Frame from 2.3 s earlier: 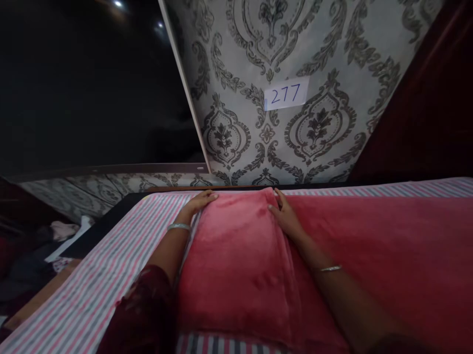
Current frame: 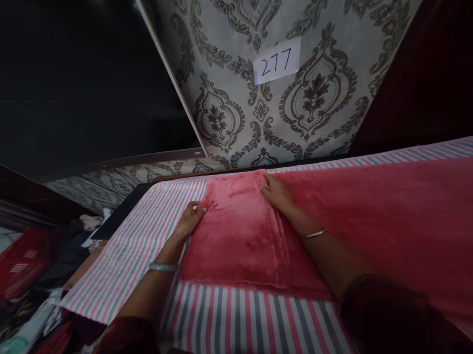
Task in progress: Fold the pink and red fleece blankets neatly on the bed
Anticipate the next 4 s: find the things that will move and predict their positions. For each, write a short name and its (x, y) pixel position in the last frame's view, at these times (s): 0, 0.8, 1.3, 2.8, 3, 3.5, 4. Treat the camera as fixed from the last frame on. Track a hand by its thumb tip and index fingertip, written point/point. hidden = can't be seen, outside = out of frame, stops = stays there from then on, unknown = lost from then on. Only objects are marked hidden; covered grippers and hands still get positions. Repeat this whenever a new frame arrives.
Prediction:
pink-red fleece blanket: (321, 218) (335, 221) (341, 233) (298, 204) (294, 202) (295, 204) (306, 214)
left hand: (209, 205)/(201, 204) (206, 244)/(188, 222) (208, 254)/(199, 230) (271, 205)/(270, 190) stops
right hand: (261, 187)/(261, 175) (257, 211)/(258, 189) (261, 255)/(253, 230) unknown

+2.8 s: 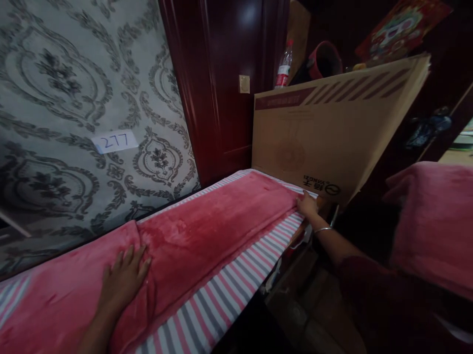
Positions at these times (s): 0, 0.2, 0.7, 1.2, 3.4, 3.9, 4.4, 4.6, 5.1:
pink-red fleece blanket: (181, 246) (179, 246) (180, 247) (169, 251) (174, 256) (176, 258) (174, 259) (174, 264) (168, 261)
right hand: (298, 199)/(304, 192) (297, 198)/(301, 196) (298, 197)/(303, 200) (236, 201)/(233, 199) (217, 270)/(202, 268) (210, 268)/(197, 267) (240, 239)/(233, 238) (243, 242)/(237, 239) (240, 247)/(234, 241)

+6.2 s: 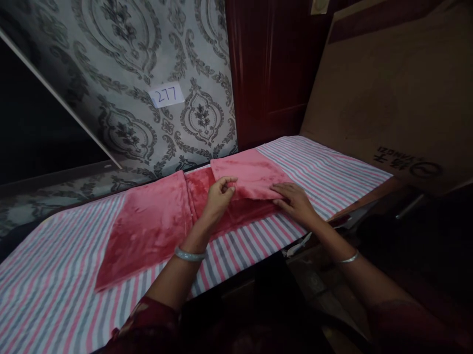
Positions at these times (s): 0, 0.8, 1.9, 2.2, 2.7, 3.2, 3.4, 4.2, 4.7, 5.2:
left hand: (234, 189)/(237, 180) (231, 194)/(233, 196) (230, 219)/(239, 213) (235, 221)/(239, 214) (220, 198)/(216, 194) (220, 169)/(213, 163) (219, 164)/(210, 157) (235, 175)/(235, 165) (248, 205)/(247, 184) (250, 216)/(250, 194)
right hand: (273, 200)/(268, 188) (289, 192)/(282, 189) (299, 198)/(291, 196) (271, 200)/(261, 193) (244, 219)/(234, 206) (243, 215)/(229, 206) (242, 214)/(230, 209) (232, 217)/(225, 212) (263, 170)/(262, 157) (257, 182)/(257, 172)

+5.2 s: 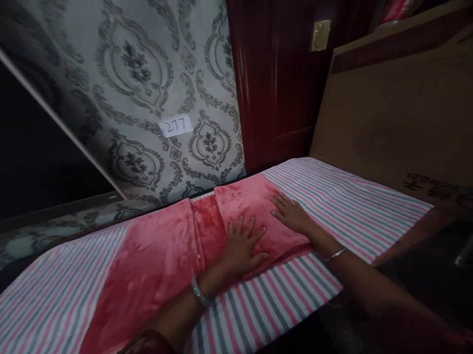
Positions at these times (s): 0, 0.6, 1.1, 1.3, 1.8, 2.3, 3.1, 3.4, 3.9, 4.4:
pink-red fleece blanket: (211, 236) (210, 239) (215, 241) (215, 239) (214, 242) (214, 244) (217, 241) (217, 243) (212, 244) (218, 243)
left hand: (267, 258)/(265, 229) (261, 274)/(259, 245) (250, 280)/(259, 261) (252, 286)/(261, 267) (246, 285)/(254, 267) (204, 294)/(197, 275) (205, 286)/(209, 274) (207, 284)/(210, 272) (185, 298)/(191, 286) (142, 301)/(136, 283)
right hand: (271, 212)/(270, 199) (268, 208)/(265, 200) (217, 203)/(216, 194) (217, 207)/(216, 196) (218, 205)/(215, 197) (193, 217)/(195, 211) (198, 217)/(194, 209) (183, 229)/(187, 209) (181, 253)/(184, 231) (186, 289)/(186, 257)

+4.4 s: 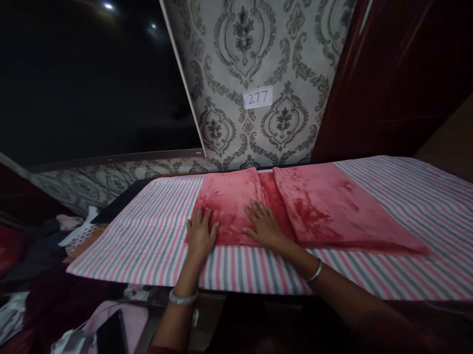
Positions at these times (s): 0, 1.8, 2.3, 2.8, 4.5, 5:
pink-red fleece blanket: (275, 206) (316, 190) (324, 204) (337, 196) (280, 210) (291, 217)
left hand: (214, 223)/(209, 211) (291, 139)/(288, 138) (316, 157)/(308, 159) unknown
right hand: (243, 229)/(244, 208) (348, 196)/(336, 193) (407, 209)/(387, 205) (398, 206)/(383, 204) (314, 236)/(324, 213) (324, 245)/(335, 219)

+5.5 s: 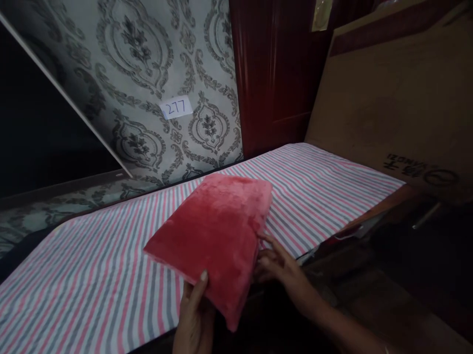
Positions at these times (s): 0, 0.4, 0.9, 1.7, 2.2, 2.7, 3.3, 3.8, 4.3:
pink-red fleece blanket: (218, 234) (220, 234) (220, 239) (218, 263) (205, 200) (205, 206) (203, 206) (205, 205) (208, 206)
right hand: (263, 253)/(258, 231) (268, 176)/(268, 185) (258, 196)/(255, 195) unknown

